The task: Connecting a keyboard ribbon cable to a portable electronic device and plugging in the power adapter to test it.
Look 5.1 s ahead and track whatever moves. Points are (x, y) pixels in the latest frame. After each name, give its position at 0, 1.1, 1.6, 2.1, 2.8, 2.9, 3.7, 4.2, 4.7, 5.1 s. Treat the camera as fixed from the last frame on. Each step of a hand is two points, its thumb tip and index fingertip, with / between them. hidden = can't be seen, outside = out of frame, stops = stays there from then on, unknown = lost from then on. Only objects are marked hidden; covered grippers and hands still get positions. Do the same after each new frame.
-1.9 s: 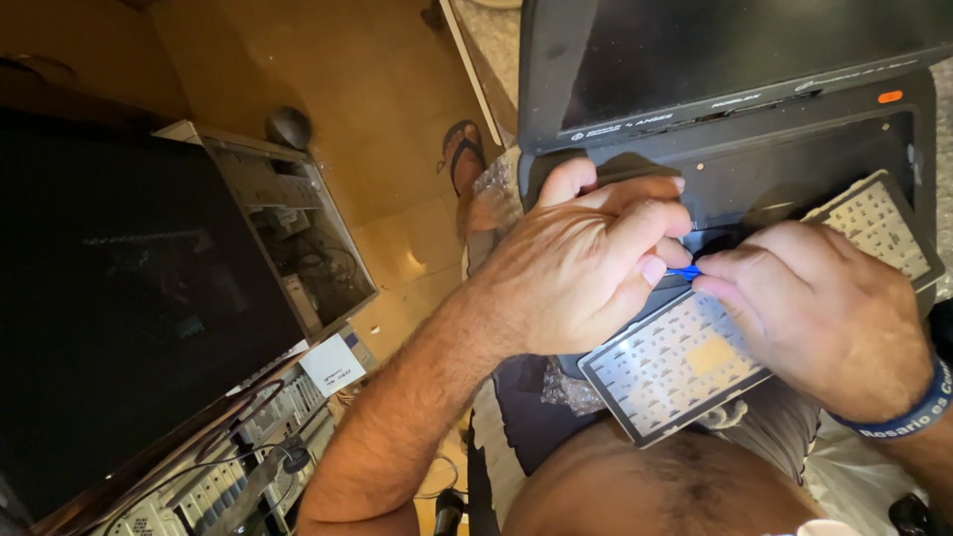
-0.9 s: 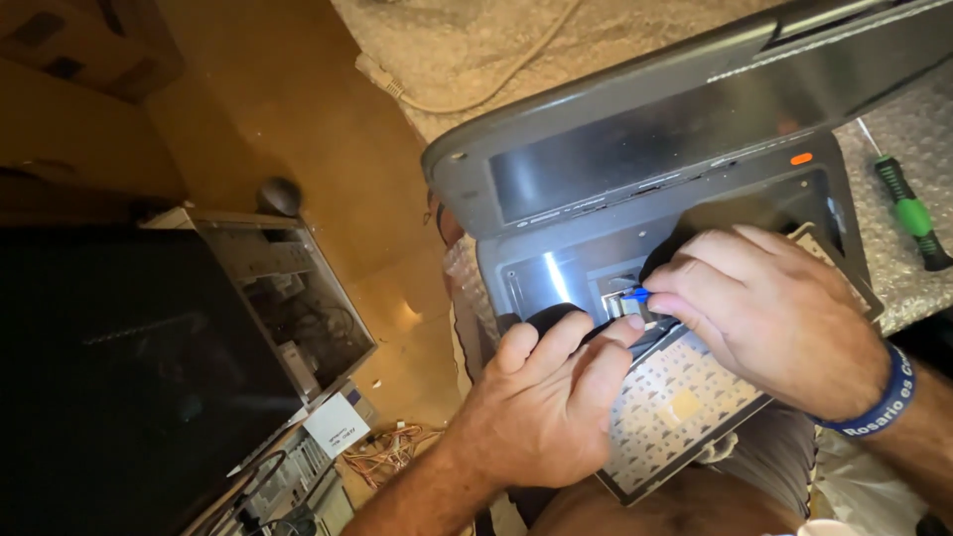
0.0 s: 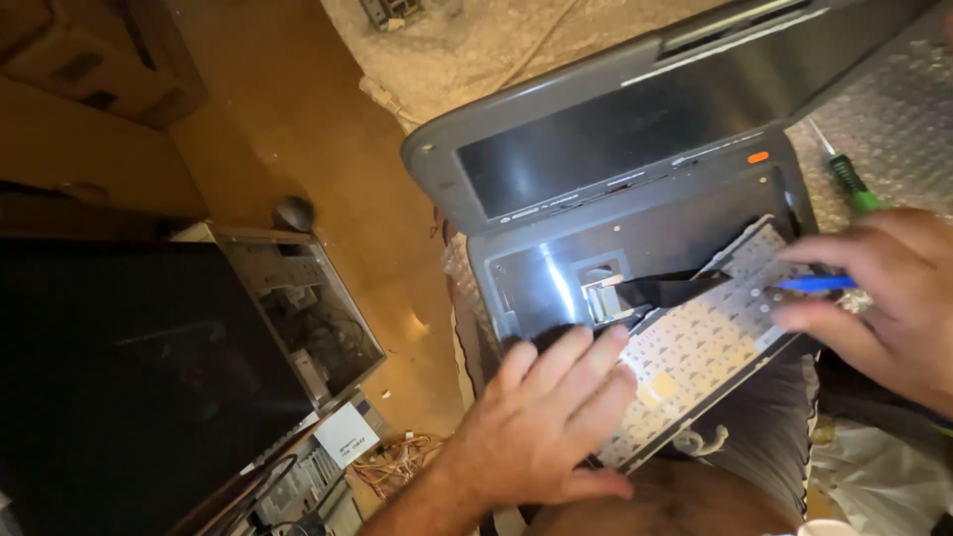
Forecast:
black laptop keyboard with silver back: (700, 339) (656, 255) (661, 257) (651, 258) (640, 267) (635, 263) (631, 261) (637, 257) (638, 257) (628, 258)
blue plastic pry tool: (816, 283) (835, 198) (798, 207) (774, 225) (706, 291) (699, 290) (733, 268) (710, 276) (662, 289) (719, 266)
left hand: (638, 500)/(619, 379) (553, 289)/(536, 250) (547, 298)/(550, 271) (552, 322)/(540, 278) (618, 370)/(558, 279) (617, 370)/(557, 277) (702, 367)/(661, 237) (659, 360)/(594, 261) (609, 366)/(543, 274) (569, 368)/(517, 292)
right hand: (771, 325)/(780, 252) (804, 212)/(814, 188) (770, 218)/(800, 164) (729, 240)/(751, 164) (704, 267)/(679, 224) (704, 265)/(675, 222) (736, 265)/(738, 203) (737, 264)/(706, 209) (694, 282)/(657, 223) (742, 263)/(715, 206)

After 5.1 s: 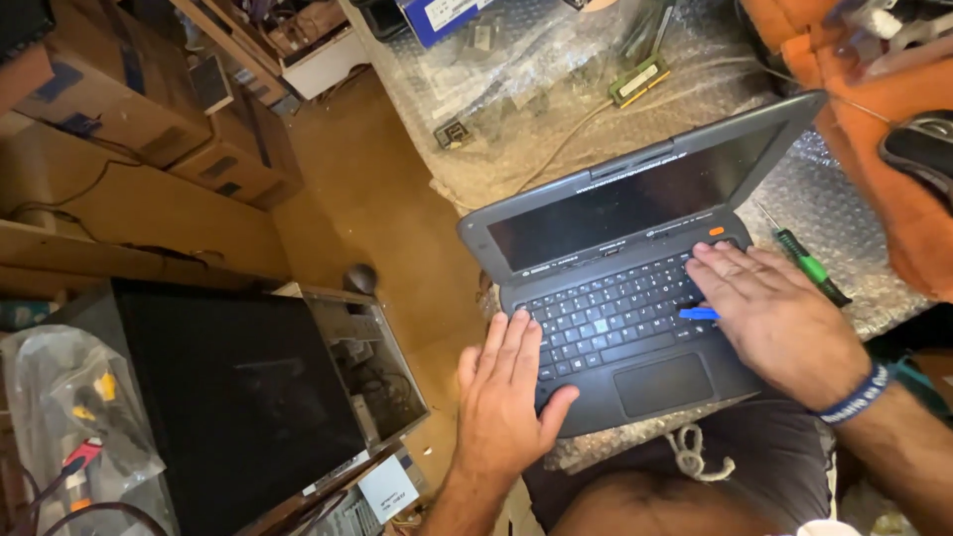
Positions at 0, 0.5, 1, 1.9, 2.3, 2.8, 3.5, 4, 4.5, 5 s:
blue plastic pry tool: (700, 314) (722, 377) (734, 355) (703, 310) (710, 321) (722, 345) (746, 369) (742, 362) (761, 375) (678, 316)
left hand: (575, 387)/(535, 326) (614, 440)/(572, 370) (582, 424)/(536, 357) (628, 354)/(623, 285) (624, 382)/(583, 300) (621, 387)/(559, 319) (725, 339)/(727, 277) (740, 300)/(759, 256) (629, 405)/(587, 321) (599, 394)/(546, 318)
right hand: (719, 312)/(692, 267) (754, 371)/(709, 326) (749, 358)/(723, 317) (714, 306)/(687, 266) (732, 313)/(700, 274) (740, 342)/(718, 299) (767, 364)/(749, 314) (764, 356)/(753, 305) (794, 374)/(767, 318) (688, 325)/(664, 272)

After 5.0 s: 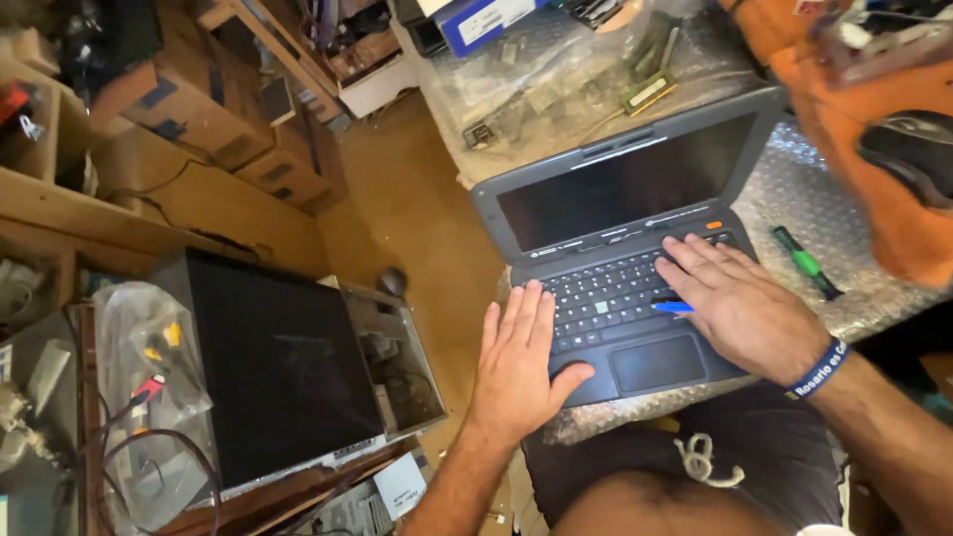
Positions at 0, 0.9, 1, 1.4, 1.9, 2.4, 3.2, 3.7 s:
blue plastic pry tool: (673, 307) (669, 337) (675, 343) (689, 366) (780, 380) (882, 264) outside outside
left hand: (591, 367)/(548, 298) (650, 405)/(591, 293) (647, 418)/(593, 309) (610, 413)/(584, 336) (589, 419)/(567, 367) (664, 354)/(646, 273) (654, 341)/(648, 275) (653, 342)/(660, 281)
right hand: (684, 317)/(660, 265) (666, 346)/(655, 290) (669, 350)/(657, 296) (684, 365)/(670, 315) (759, 379)/(747, 341) (894, 287)/(880, 260) (854, 56)/outside (803, 313)/(821, 267)

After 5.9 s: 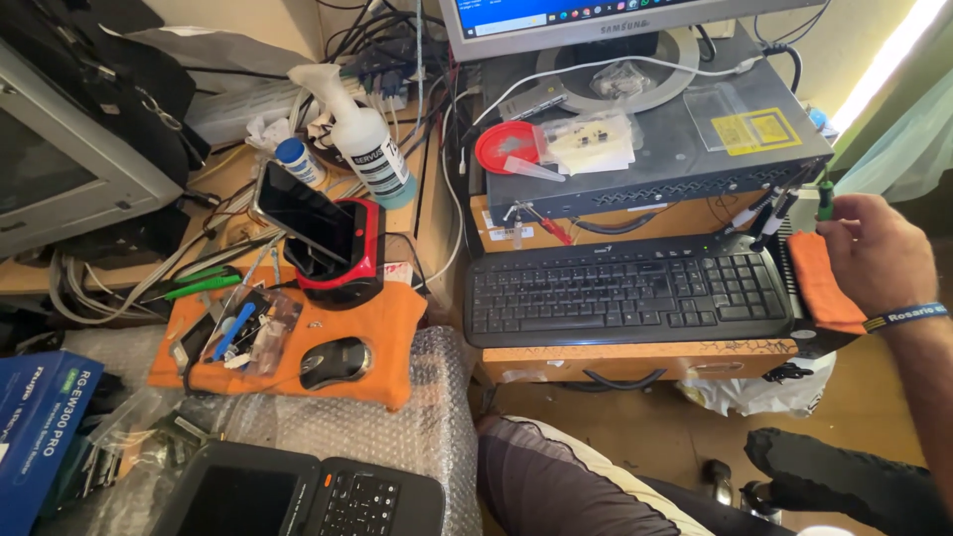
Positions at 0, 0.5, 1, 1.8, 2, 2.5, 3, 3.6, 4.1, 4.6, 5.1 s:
dark gray netbook laptop: (320, 503) (320, 503) (320, 503) (320, 503) (320, 503) (320, 503) (320, 503) (320, 503) (320, 503) outside outside
black laptop keyboard with silver back: (357, 514) (357, 514) (357, 514) (357, 514) (357, 514) (357, 514) (357, 514) (357, 514) (357, 514) outside outside

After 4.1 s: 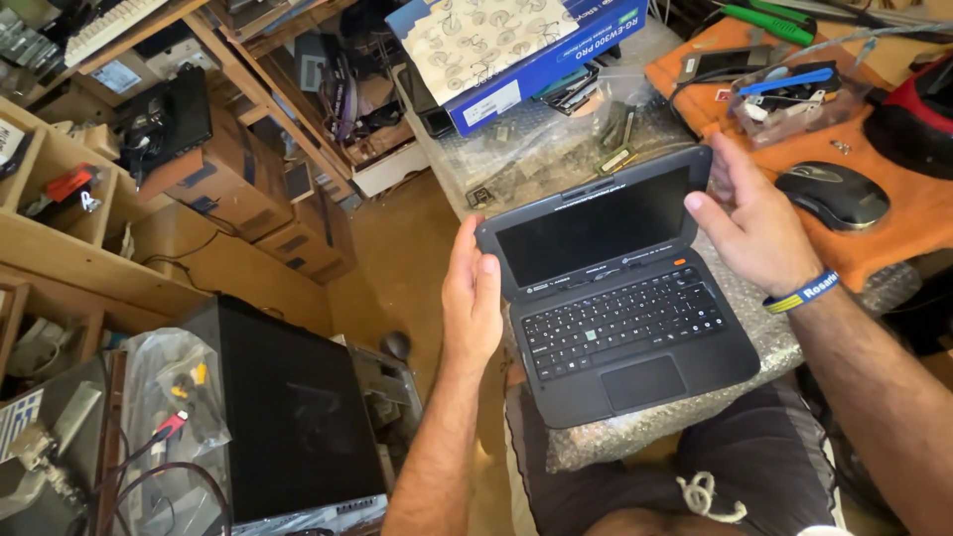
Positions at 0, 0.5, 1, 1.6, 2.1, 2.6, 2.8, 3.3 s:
dark gray netbook laptop: (605, 281) (609, 287) (599, 283) (477, 309) (601, 225) stops
black laptop keyboard with silver back: (621, 323) (627, 329) (619, 326) (508, 357) (620, 263) stops
left hand: (487, 259)/(473, 218) (496, 293)/(505, 273) (474, 291)/(484, 285) (349, 348)/(355, 355) (494, 227)/(510, 224) (498, 240)/(502, 224) (496, 295)/(498, 272) (539, 377)/(543, 359)
right hand: (693, 201)/(716, 135) (748, 373)/(761, 340) (762, 354)/(759, 339) (657, 375)/(643, 335) (742, 284)/(746, 261) (740, 291)/(749, 263) (745, 292)/(755, 261) (731, 291)/(746, 264)

